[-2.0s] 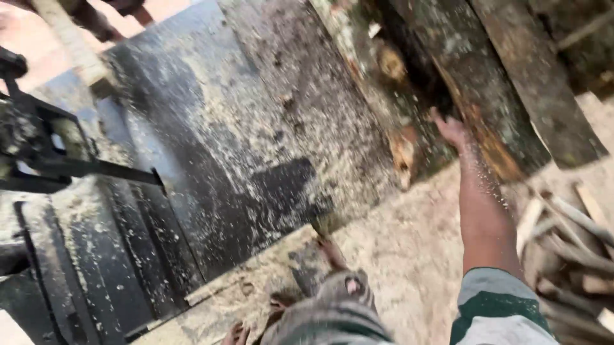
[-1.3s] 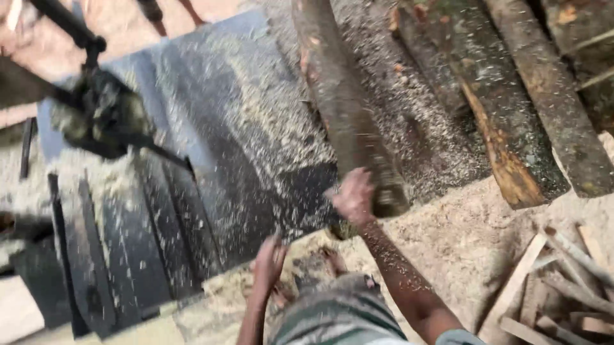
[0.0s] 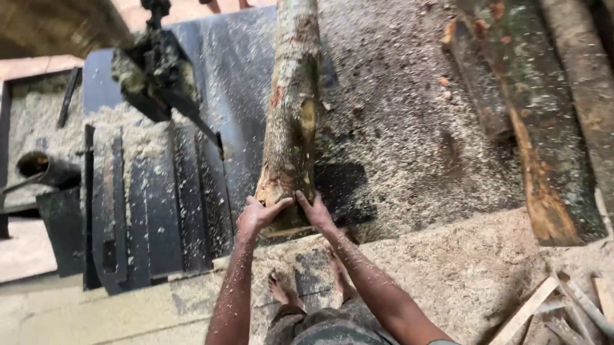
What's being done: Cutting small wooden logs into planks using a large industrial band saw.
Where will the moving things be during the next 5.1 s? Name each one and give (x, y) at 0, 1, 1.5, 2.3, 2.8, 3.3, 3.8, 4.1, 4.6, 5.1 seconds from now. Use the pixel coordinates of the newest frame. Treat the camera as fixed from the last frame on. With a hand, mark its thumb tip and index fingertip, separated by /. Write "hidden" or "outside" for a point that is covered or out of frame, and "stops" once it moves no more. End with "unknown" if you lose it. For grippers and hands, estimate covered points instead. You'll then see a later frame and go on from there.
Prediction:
bark-covered log: (293, 105) (293, 139) (291, 137) (298, 130) (287, 141) (258, 218) (273, 253) (261, 239) (255, 204) (242, 177)
black guide bar: (191, 196) (191, 196) (214, 249) (102, 221) stops
left hand: (286, 202)/(253, 205) (212, 245)/(222, 259) (244, 291)/(245, 283) (222, 230)/(214, 224) (264, 248)/(279, 246) outside outside outside outside (250, 338)/(232, 305)
right hand: (299, 195)/(314, 191) (296, 250)/(324, 232) (302, 248)/(324, 234) (319, 229)/(327, 227) (309, 232)/(311, 225) (308, 337)/(294, 340) outside outside/(306, 339) (299, 318)/(296, 317) (274, 282)/(278, 280)

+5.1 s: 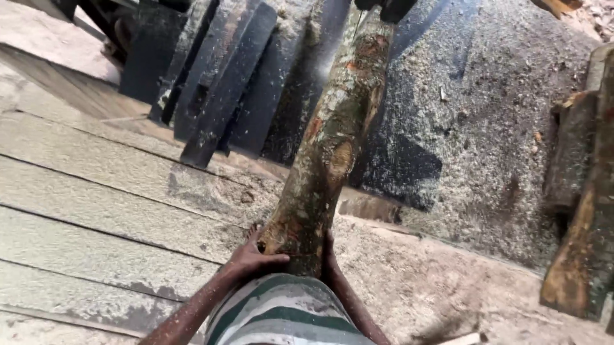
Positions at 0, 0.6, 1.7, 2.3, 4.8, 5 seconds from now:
bark-covered log: (336, 129) (342, 115) (344, 102) (343, 87) (418, 100) (444, 138)
bark-sided wood slab: hidden hidden hidden hidden (408, 85) (404, 127)
left hand: (287, 261)/(267, 226) (306, 198)/(275, 182) (335, 109)/(315, 115) (311, 79)/(309, 77) (223, 291)/(221, 295) (217, 254)/(209, 260)
right hand: (328, 229)/(314, 231) (339, 181)/(331, 202) (361, 114)/(373, 117) (366, 75)/(377, 79) (371, 135)/(403, 121) (356, 191)/(393, 184)

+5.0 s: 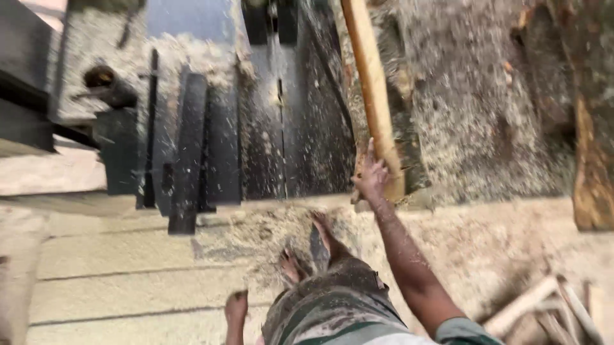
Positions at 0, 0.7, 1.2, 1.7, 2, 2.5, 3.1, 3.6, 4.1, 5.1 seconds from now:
black guide bar: (189, 153) (189, 153) (189, 153) (189, 153) (189, 153) (189, 153) (189, 153) (175, 136) (237, 197) (233, 130)
bark-sided wood slab: (368, 96) (327, 202) (317, 241) (287, 190) (276, 153) (277, 92) (274, 70) (274, 54) (270, 58) (286, 149)
left hand: (248, 283)/(245, 289) (306, 288)/(309, 280) outside/(318, 332) (309, 321)/(294, 284) (320, 282)/(281, 248) (313, 191)/(279, 164) (268, 156)/(241, 144) (191, 207)/(152, 204) (258, 253)/(235, 254) (273, 251)/(270, 249)
right hand: (350, 174)/(380, 155) (316, 307)/(334, 269) (336, 343)/(349, 308) (306, 287)/(322, 259) (300, 250)/(315, 227) (302, 167)/(312, 147) (302, 113)/(306, 104) (300, 55)/(311, 58) (241, 216)/(251, 197) (279, 249)/(313, 213)

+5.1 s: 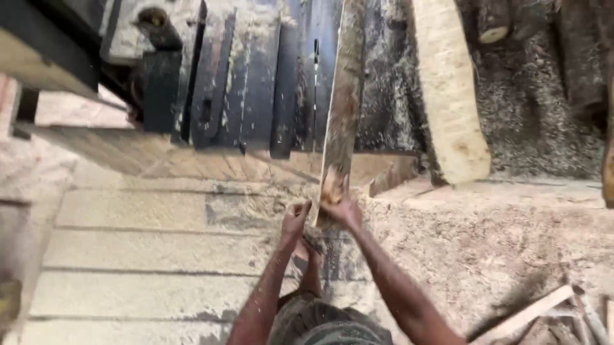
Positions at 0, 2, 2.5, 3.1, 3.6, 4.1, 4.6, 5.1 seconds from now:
bark-covered log: (446, 86) (446, 86) (446, 86) (446, 86) (424, 96) (424, 97) (405, 99) (354, 103)
black guide bar: (285, 88) (285, 88) (287, 98) (256, 110) (226, 107) stops
bark-sided wood slab: (342, 105) outside outside outside hidden hidden hidden hidden
left hand: (311, 206)/(306, 208) (300, 184)/(289, 196) (284, 163)/(285, 169) (265, 176)/(252, 181) (354, 163)/(342, 160) (492, 181)/(467, 177) (401, 153)/(410, 181) (358, 174)/(339, 179)
right hand: (319, 203)/(354, 177) (357, 68)/(354, 73) (366, 180)/(371, 172) (394, 254)/(394, 259) (466, 204)/(441, 209) (456, 177)/(430, 187) (438, 181)/(430, 204) (377, 170)/(371, 174)

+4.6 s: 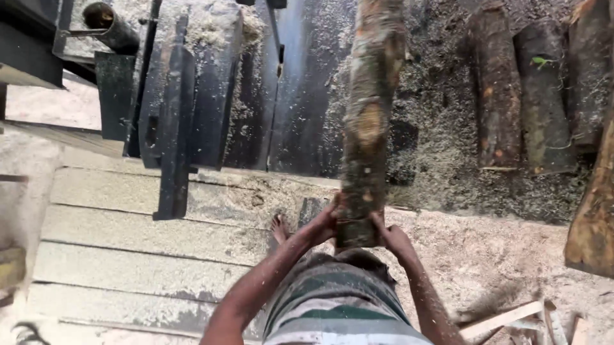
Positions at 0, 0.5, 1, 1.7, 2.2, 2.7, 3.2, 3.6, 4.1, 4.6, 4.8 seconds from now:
bark-covered log: (369, 115) (285, 122) (238, 178) (218, 255) (245, 175) (255, 133) (270, 105) (274, 80) (272, 47) (294, 55) (390, 115)
black guide bar: (176, 132) (176, 132) (176, 132) (176, 132) (176, 132) (176, 132) (176, 132) (176, 132) (176, 132) (167, 128) (162, 136)
left hand: (336, 195)/(354, 215) (300, 206)/(290, 201) (245, 252)/(254, 237) outside/(231, 322) (244, 290)/(239, 266) (251, 249)/(247, 232) (268, 205)/(248, 189) (259, 143)/(255, 137) (238, 73)/(246, 76) (156, 178)/(129, 181) (171, 207)/(162, 208)
right hand: (385, 216)/(382, 232) (321, 201)/(323, 199) (270, 245)/(271, 238) (254, 337)/(263, 321) (267, 276)/(272, 264) (269, 235)/(279, 231) (282, 187)/(299, 187) (294, 135)/(307, 143) (295, 78)/(312, 78) (304, 50)/(316, 46) (311, 39)/(323, 40)

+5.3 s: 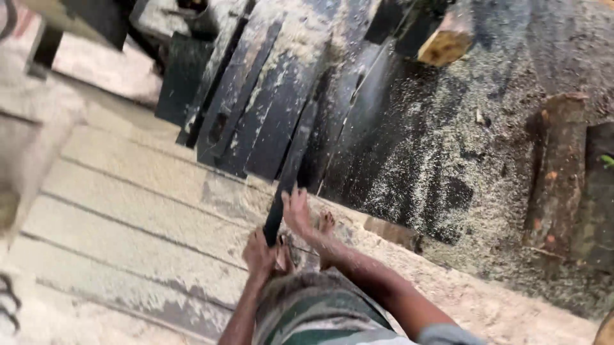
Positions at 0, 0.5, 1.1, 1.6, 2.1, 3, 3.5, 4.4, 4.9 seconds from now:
black guide bar: (293, 168) (329, 107) stops
wood slab with oval knot: hidden hidden (452, 156) (347, 216) (341, 200) (382, 122) (391, 89) (421, 74) (363, 166)
left hand: (278, 234)/(259, 220) (283, 246)/(276, 234) (320, 265)/(315, 251) (300, 331)/(299, 314) (294, 314)/(289, 297) (346, 192)/(333, 189) (297, 215)/(292, 227) (300, 225)/(308, 236) (290, 271)/(288, 266)
right hand: (283, 187)/(297, 176) (376, 134)/(380, 130) (402, 228)/(431, 215) (307, 331)/(326, 308) (303, 310)/(320, 289) (357, 182)/(368, 171) (402, 98)/(408, 93) (371, 138)/(374, 130) (306, 235)/(337, 222)

